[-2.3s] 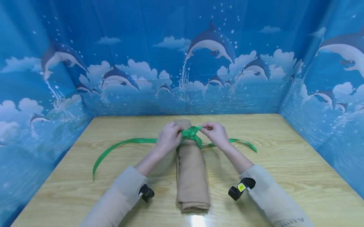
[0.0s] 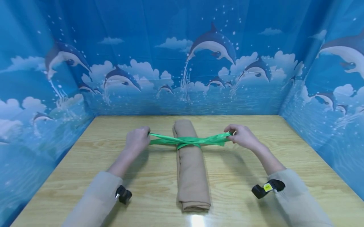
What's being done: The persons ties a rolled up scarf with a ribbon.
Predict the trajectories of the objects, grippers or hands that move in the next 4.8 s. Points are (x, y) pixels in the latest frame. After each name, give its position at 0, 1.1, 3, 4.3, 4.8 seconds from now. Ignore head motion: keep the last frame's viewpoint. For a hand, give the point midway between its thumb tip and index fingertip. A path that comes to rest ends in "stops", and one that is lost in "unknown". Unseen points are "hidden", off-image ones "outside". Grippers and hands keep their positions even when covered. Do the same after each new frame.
left hand: (146, 135) (127, 135) (116, 139) (112, 143) (115, 149)
right hand: (226, 135) (244, 132) (271, 134) (275, 148) (273, 153)

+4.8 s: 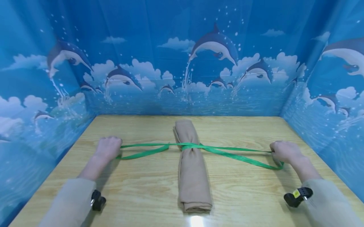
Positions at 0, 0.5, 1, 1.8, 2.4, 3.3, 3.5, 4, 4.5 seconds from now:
left hand: (116, 149) (114, 149) (113, 147) (120, 150) (141, 142) (171, 142) (170, 142) (167, 144) (164, 143)

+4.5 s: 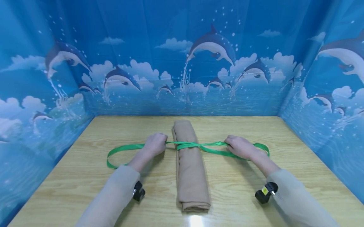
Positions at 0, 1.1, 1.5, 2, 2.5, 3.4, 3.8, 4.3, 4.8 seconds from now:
left hand: (162, 143) (156, 142) (159, 136) (161, 127) (163, 125) (166, 128) (168, 130) (168, 131) (171, 129)
right hand: (225, 145) (235, 142) (235, 138) (234, 133) (232, 126) (231, 122) (228, 125) (219, 130) (215, 131)

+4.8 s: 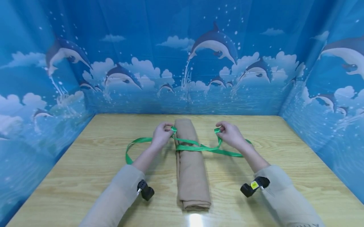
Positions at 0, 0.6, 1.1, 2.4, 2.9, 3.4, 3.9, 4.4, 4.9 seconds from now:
left hand: (172, 128) (177, 131) (179, 128) (186, 128) stops
right hand: (216, 130) (208, 128) (200, 131) (190, 128) (188, 129) (188, 129) (188, 128) (190, 129) (192, 131)

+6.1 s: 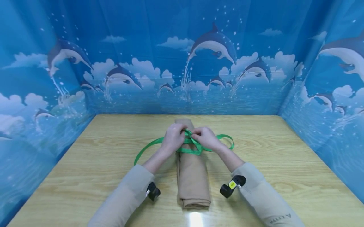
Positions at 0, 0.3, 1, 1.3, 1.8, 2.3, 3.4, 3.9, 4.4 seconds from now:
right hand: (190, 137) (189, 135) (191, 132) (190, 132) (190, 132) (189, 135) (195, 133) stops

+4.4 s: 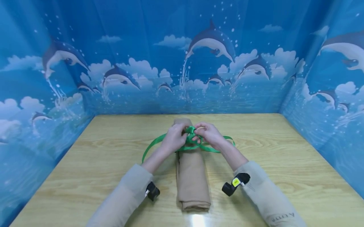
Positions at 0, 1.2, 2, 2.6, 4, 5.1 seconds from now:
left hand: (188, 131) (184, 129) (184, 129) (184, 129) stops

